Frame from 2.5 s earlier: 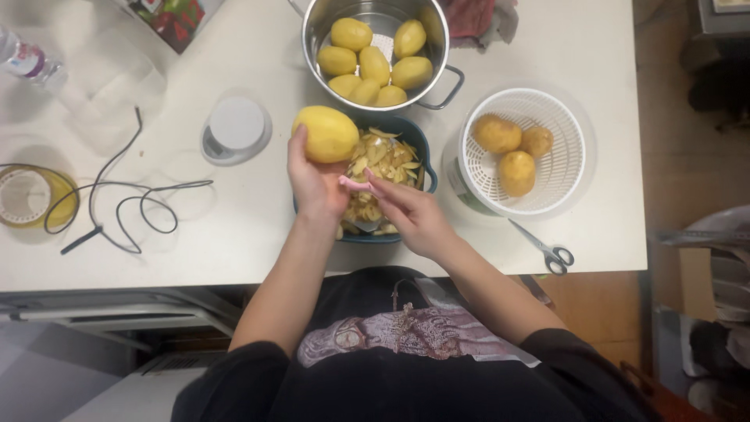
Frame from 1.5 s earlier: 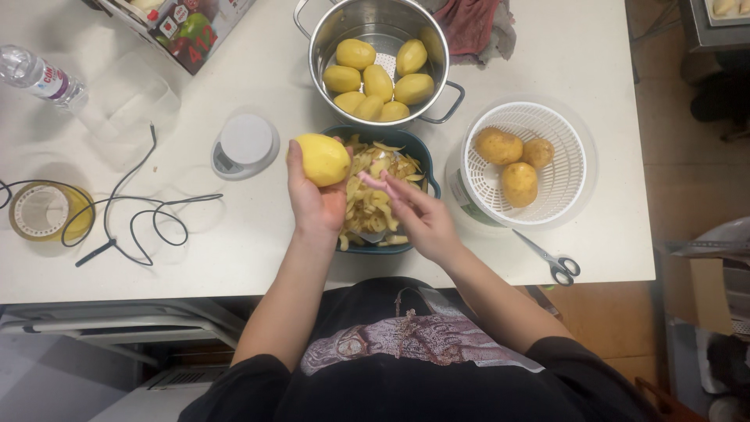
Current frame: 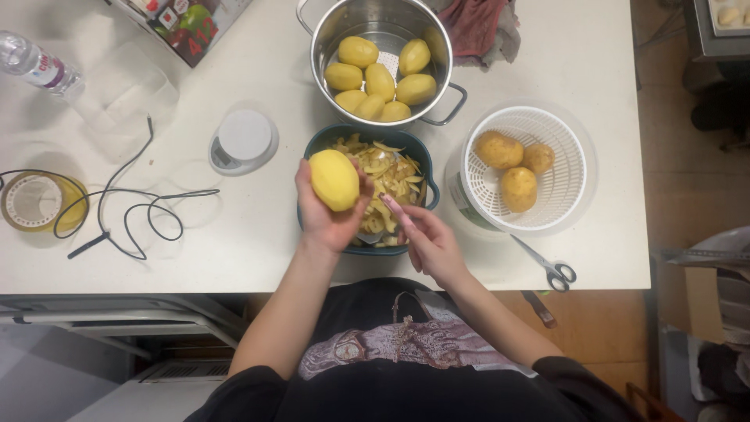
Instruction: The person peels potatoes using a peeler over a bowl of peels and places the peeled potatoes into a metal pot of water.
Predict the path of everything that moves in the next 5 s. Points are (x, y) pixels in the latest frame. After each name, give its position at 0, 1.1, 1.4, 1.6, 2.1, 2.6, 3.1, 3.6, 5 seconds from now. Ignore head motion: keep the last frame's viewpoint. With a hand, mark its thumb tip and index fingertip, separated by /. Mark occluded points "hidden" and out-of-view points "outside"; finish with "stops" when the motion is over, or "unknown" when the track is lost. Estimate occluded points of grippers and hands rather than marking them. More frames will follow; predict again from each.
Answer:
pink vegetable peeler: (395, 209) (368, 192) (371, 201) (383, 198) (357, 200) (388, 189) (367, 210) (388, 195) (408, 206)
peeled oval potato: (334, 179) (340, 168) (324, 165) (325, 167) (321, 163) (334, 162) (323, 155) (338, 157) (326, 182)
left hand: (299, 159)/(342, 158) (314, 150)/(358, 152) (290, 151)/(334, 142) (294, 149)/(333, 145) (295, 144)/(330, 141) (311, 147)/(334, 138) (306, 139)/(318, 133) (306, 144)/(337, 141) (305, 178)/(319, 162)
right hand: (408, 221)/(398, 207) (390, 219)/(377, 195) (390, 225)/(382, 202) (399, 220)/(394, 197) (376, 223)/(368, 201) (402, 208)/(395, 185) (383, 226)/(371, 209) (406, 222)/(401, 194) (425, 219)/(414, 206)

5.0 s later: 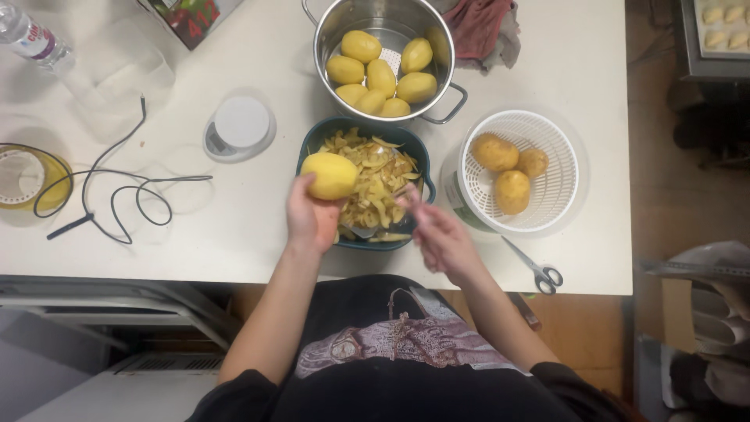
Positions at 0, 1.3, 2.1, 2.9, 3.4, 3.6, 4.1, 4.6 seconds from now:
pink vegetable peeler: (411, 204) (471, 215) (556, 322) (412, 229) (357, 201) (341, 214) (391, 205) (354, 157)
peeled oval potato: (329, 176) (384, 41) stops
large oblong potato: (511, 192) (511, 192) (514, 205) (375, 225) (339, 181) (329, 157) (314, 167) (337, 176)
left hand: (310, 170)/(324, 155) (433, 72)/(428, 57) (511, 200)/(521, 196) (363, 203)/(380, 195) (323, 161)/(341, 159) (304, 134)/(331, 132) (292, 142)/(327, 145) (324, 147)/(344, 149)
right hand: (428, 218)/(417, 205) (473, 230)/(471, 214) (549, 333)/(558, 317) (425, 254)/(425, 230) (372, 226)/(368, 203) (353, 235)/(349, 214) (397, 223)/(392, 211) (369, 183)/(368, 159)

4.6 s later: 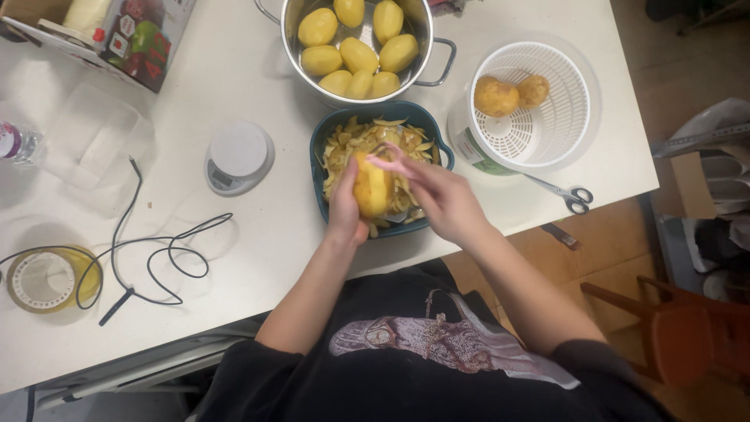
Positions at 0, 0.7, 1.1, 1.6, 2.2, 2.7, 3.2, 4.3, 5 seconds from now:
pink vegetable peeler: (389, 163) (382, 214) (397, 168) (374, 214) (391, 186) (402, 172) (405, 185) (386, 185) (409, 152)
large oblong potato: (371, 185) (354, 169) (365, 174) (343, 166) (358, 161) (352, 168) (372, 181) (347, 164) (366, 174)
left hand: (349, 159)/(367, 153) (322, 151)/(353, 143) (334, 154)/(360, 147) (312, 152)/(339, 145) (325, 149)/(346, 137) (322, 151)/(346, 141) (348, 160)/(363, 153) (320, 145)/(338, 134) (338, 149)/(362, 140)
right hand: (413, 185)/(404, 160) (405, 234)/(395, 214) (419, 188)/(410, 162) (396, 234)/(386, 212) (411, 214)/(404, 189) (420, 190)/(408, 167) (420, 203)/(411, 182) (406, 203)/(395, 178) (427, 172)/(418, 151)

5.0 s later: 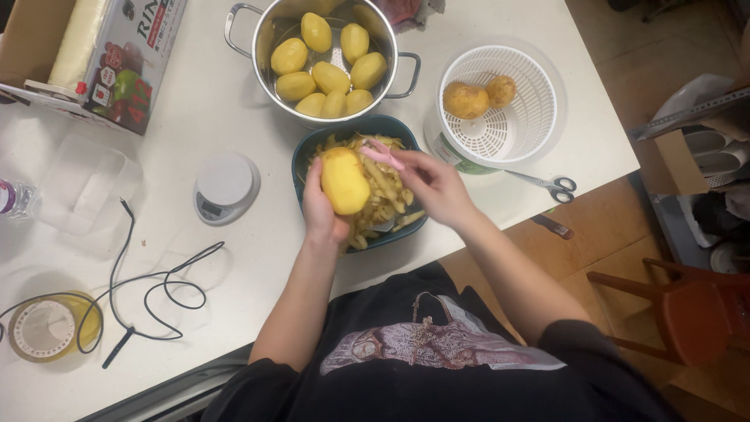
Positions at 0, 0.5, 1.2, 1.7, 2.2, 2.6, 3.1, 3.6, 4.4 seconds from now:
pink vegetable peeler: (382, 156) (373, 186) (375, 170) (354, 213) (363, 177) (352, 198) (363, 177) (368, 204) (373, 184)
large oblong potato: (343, 181) (346, 187) (331, 173) (322, 163) (323, 157) (318, 155) (326, 155) (316, 162) (344, 176)
left hand: (315, 160)/(337, 149) (320, 166)/(334, 158) (302, 153)/(323, 146) (288, 154)/(318, 143) (283, 150)/(307, 134) (279, 149)/(312, 140) (290, 154)/(310, 139) (279, 158)/(300, 142) (321, 159)/(334, 149)
right hand: (402, 173)/(391, 154) (393, 204)/(382, 181) (396, 186)/(383, 168) (376, 223)/(365, 205) (380, 198)/(375, 175) (369, 215)/(363, 194) (378, 201)/(374, 179) (386, 219)/(376, 199) (392, 206)/(382, 181)

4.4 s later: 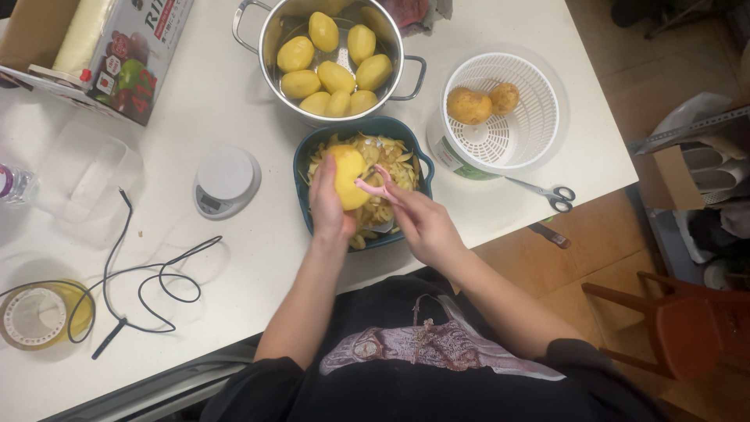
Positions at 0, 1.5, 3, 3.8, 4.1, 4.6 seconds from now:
pink vegetable peeler: (377, 186) (374, 207) (357, 176) (370, 160) (357, 216) (372, 155)
large oblong potato: (348, 177) (330, 168) (339, 170) (346, 172) (318, 158) (349, 170)
left hand: (326, 160)/(338, 151) (300, 153)/(326, 144) (318, 156)/(346, 148) (328, 157)/(347, 152) (292, 148)/(314, 136) (330, 154)/(349, 147)
right hand: (395, 209)/(386, 183) (394, 224)/(384, 202) (381, 193)/(370, 169) (392, 181)/(381, 153) (376, 227)/(365, 210) (393, 176)/(384, 153)

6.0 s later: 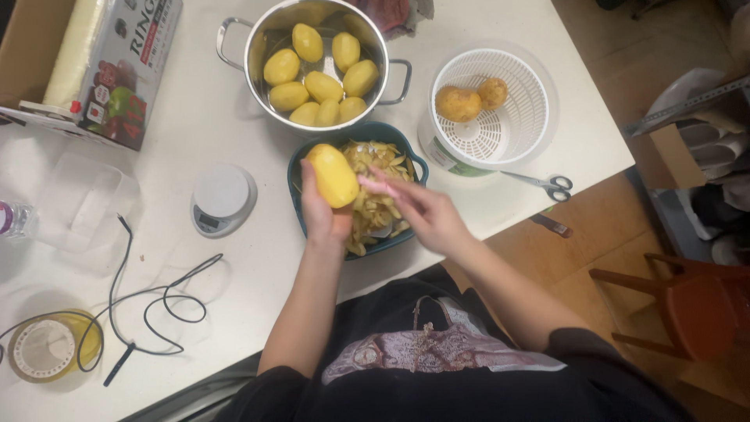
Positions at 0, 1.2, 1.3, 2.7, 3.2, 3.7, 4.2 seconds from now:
pink vegetable peeler: (377, 184) (390, 170) (375, 168) (364, 164) (371, 203) (354, 204) (394, 198)
large oblong potato: (332, 175) (352, 185) (357, 188) (354, 188) (325, 176) (317, 167) (327, 178)
left hand: (302, 162)/(328, 151) (326, 167)/(353, 162) (341, 168)/(357, 162) (333, 164)/(351, 154) (299, 157)/(325, 150) (290, 155)/(314, 148) (294, 164)/(338, 156)
right hand: (395, 200)/(381, 175) (411, 189)/(397, 166) (399, 186)/(385, 160) (384, 183)/(373, 159) (392, 219)/(381, 199) (374, 224)/(365, 201) (410, 215)/(401, 194)

